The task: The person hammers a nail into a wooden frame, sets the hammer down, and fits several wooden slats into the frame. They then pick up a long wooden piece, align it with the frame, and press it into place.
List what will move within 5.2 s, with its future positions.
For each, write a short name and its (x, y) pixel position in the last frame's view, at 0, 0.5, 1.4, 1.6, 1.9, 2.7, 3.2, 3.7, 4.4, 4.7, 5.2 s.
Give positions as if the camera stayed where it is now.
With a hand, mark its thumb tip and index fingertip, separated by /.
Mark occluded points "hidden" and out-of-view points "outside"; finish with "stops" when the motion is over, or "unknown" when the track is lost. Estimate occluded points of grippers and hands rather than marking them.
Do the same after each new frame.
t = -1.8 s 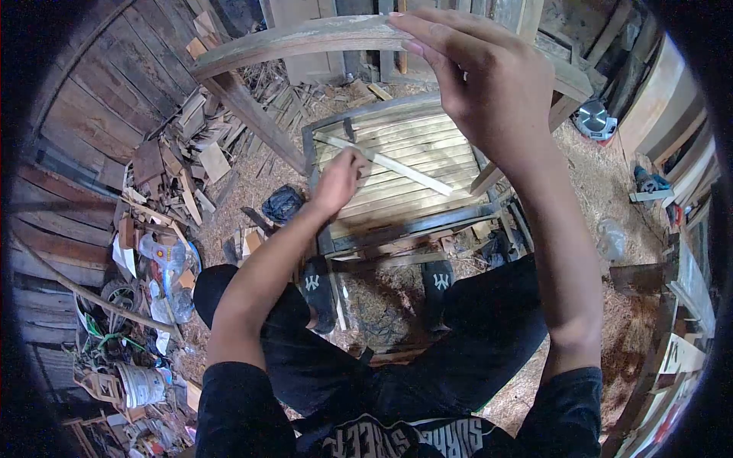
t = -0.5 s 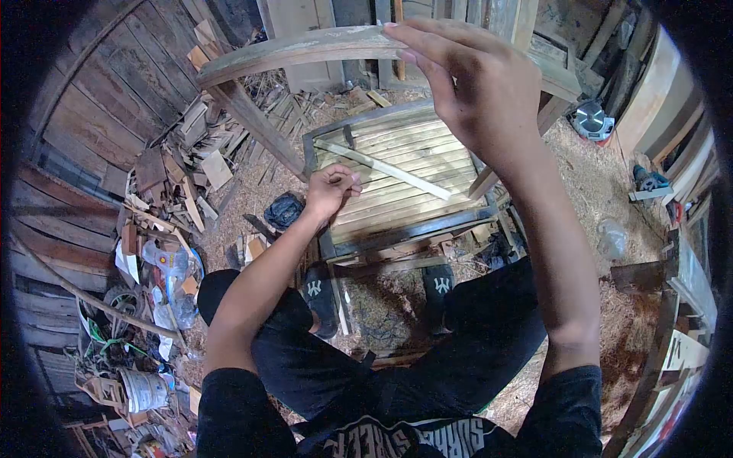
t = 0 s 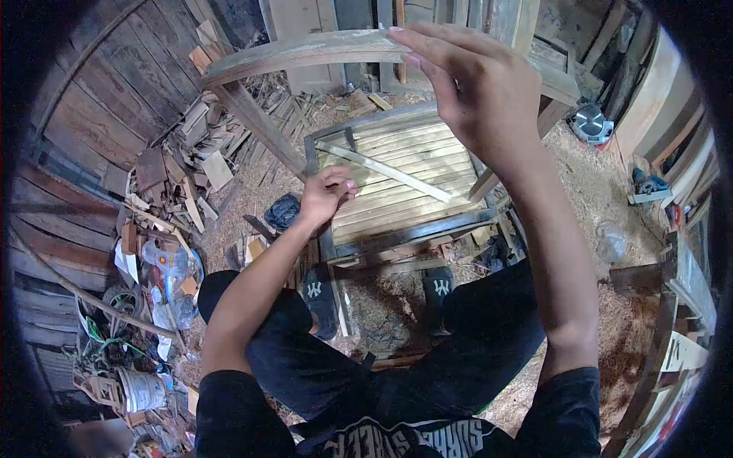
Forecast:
U-shaped wooden frame: (376, 45) (363, 42) (371, 41) (370, 43) (370, 44) (367, 44) (371, 45) (374, 42) (380, 41) (388, 43) (427, 42)
small nail: (350, 183) (337, 132) (346, 16) (348, 16) (347, 15) (349, 14) (345, 10) (348, 11) (440, 7) (485, 20) (540, 45)
left hand: (351, 179)/(351, 177) (332, 135)/(331, 126) (342, 20)/(338, 18) (341, 22)/(334, 21) (341, 21)/(334, 21) (343, 22)/(337, 20) (337, 22)/(331, 23) (339, 25)/(335, 21) (345, 29)/(344, 20) (338, 32)/(337, 27) (407, 40)/(403, 18)
right hand: (423, 56)/(390, 34) (423, 58)/(402, 29) (421, 51)/(407, 31) (414, 53)/(405, 35) (408, 49)/(403, 37) (400, 31)/(400, 28) (371, 5)/outside (368, 3)/outside (445, 12)/(439, 4) (539, 47)/(534, 39) (544, 47)/(537, 43)

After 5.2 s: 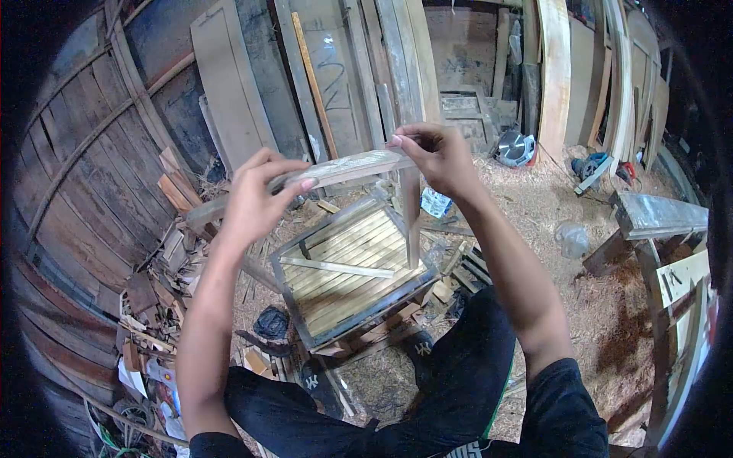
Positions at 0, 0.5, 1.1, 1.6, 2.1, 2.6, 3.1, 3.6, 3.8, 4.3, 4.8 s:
left hand: (302, 183)/(298, 165) (370, 174)/(370, 154) (370, 173)/(371, 154) (368, 170)/(368, 151) (371, 170)/(373, 151) (388, 168)/(384, 141) (401, 173)/(401, 143) stops
right hand: (393, 140)/(392, 137) (404, 138)/(401, 137) (427, 155)/(431, 157) (422, 172)/(417, 159) (407, 183)/(411, 167) stops

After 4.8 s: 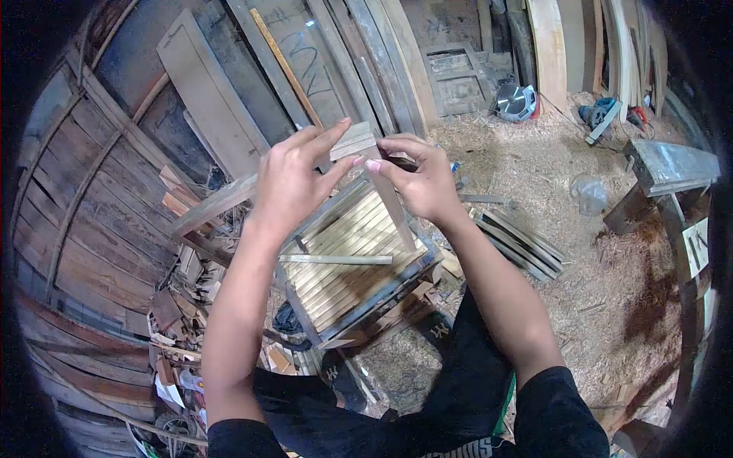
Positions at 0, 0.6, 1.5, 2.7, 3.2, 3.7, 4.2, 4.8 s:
U-shaped wooden frame: (270, 179) (262, 184) (259, 185) (258, 188) (255, 190) (253, 191) (253, 186) (248, 189)
small nail: hidden hidden (395, 129) (368, 118) (354, 118) stops
left hand: (350, 158)/(347, 119) (342, 150)/(345, 123) (337, 152)/(330, 141) (340, 156)/(333, 144) (341, 155)/(333, 144) (341, 156)/(331, 144) (338, 150)/(328, 138) (327, 160)/(322, 139)
right hand: (369, 166)/(377, 146) (370, 167)/(378, 147) (408, 127)/(402, 114) (373, 124)/(372, 110) (358, 121)/(362, 114) stops

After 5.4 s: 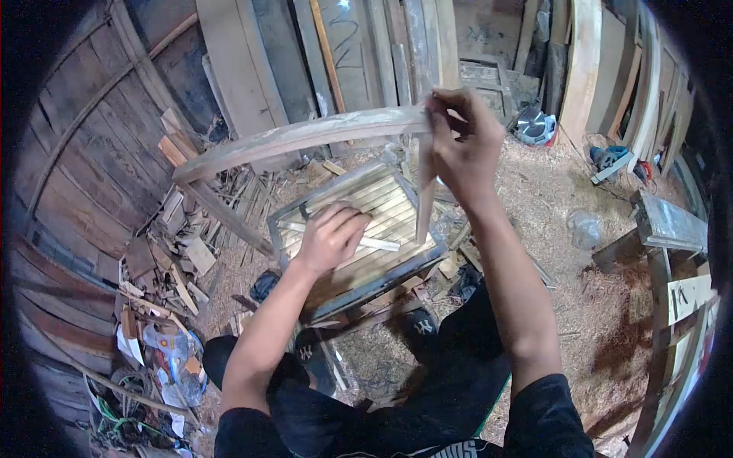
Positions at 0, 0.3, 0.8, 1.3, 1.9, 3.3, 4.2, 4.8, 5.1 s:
U-shaped wooden frame: (309, 134) (302, 135) (307, 134) (291, 151) (280, 184) (295, 174) (293, 174) (285, 181) (301, 154)
small nail: (429, 105) (427, 99) (425, 106) (397, 108) (357, 116) (388, 111) (388, 109) (386, 109) (422, 102)
wooden-handled hammer: (324, 197) (324, 197) (332, 198) (329, 193) (327, 197) (321, 191) (345, 211) stops
left hand: (364, 226)/(367, 220) (331, 213)/(330, 205) (324, 209)/(321, 198) (323, 209)/(321, 201) (317, 219)/(313, 211) (297, 198)/(293, 180) (326, 230)/(324, 224) (255, 214)/(247, 186) (259, 186)/(260, 155)
right hand: (432, 108)/(436, 97) (429, 106)/(435, 92) (430, 105)/(433, 91) (399, 110)/(403, 99) (358, 122)/(364, 113) (388, 112)/(395, 104) (389, 111)/(394, 104) (388, 110)/(396, 102) (431, 101)/(437, 96)

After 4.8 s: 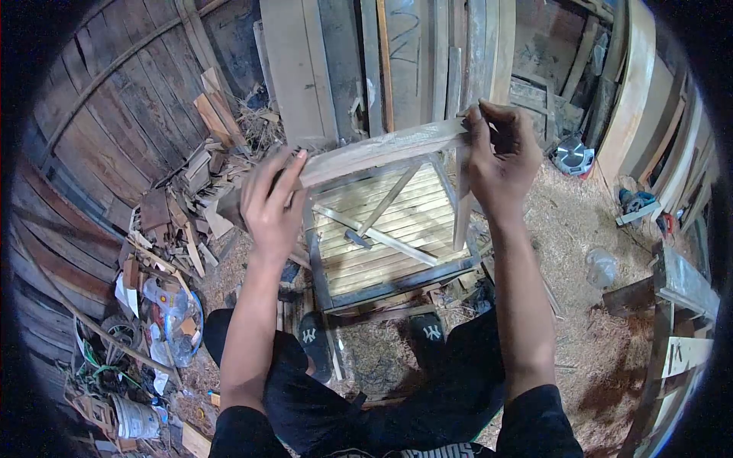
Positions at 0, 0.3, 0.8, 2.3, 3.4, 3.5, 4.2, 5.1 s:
U-shaped wooden frame: (349, 158) (374, 134) (401, 113) (404, 97) stops
small nail: (468, 111) (502, 113) (527, 120) (512, 116) (508, 118) (506, 118) hidden hidden
left hand: (303, 186)/(304, 155) (316, 157)/(328, 126) (337, 117)/(357, 93) (344, 99)/(360, 74) (347, 101)/(355, 75) (347, 101)/(355, 76) (347, 100)/(355, 75) (341, 103)/(348, 74)
right hand: (471, 112)/(479, 107) (511, 114)/(516, 110) (535, 123)/(541, 119) (520, 119)/(525, 117) (510, 124)/(521, 117) (510, 124)/(520, 116) (512, 122)/(522, 122) (503, 125)/(513, 121)

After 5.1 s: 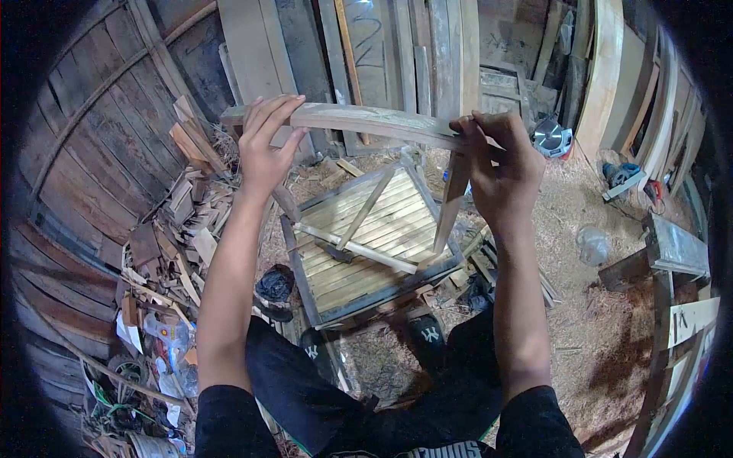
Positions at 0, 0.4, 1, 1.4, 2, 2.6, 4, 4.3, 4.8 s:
U-shaped wooden frame: (355, 118) (355, 118) (353, 118) (349, 114) (343, 117) (341, 115) (353, 123) (332, 133) (322, 146)
left hand: (301, 127)/(302, 98) (306, 124)/(304, 98) (303, 123)/(300, 100) (301, 127)/(297, 100) (284, 130)/(282, 107) (281, 127)/(279, 104) (276, 93)/(273, 84) (254, 101)/(252, 93) (253, 107)/(252, 96)
right hand: (463, 128)/(472, 122) (467, 124)/(477, 121) (470, 124)/(479, 119) (456, 134)/(467, 136) (454, 134)/(471, 137) (456, 129)/(472, 136) (449, 186)/(476, 194) (415, 193)/(443, 202) (404, 225)/(427, 229)

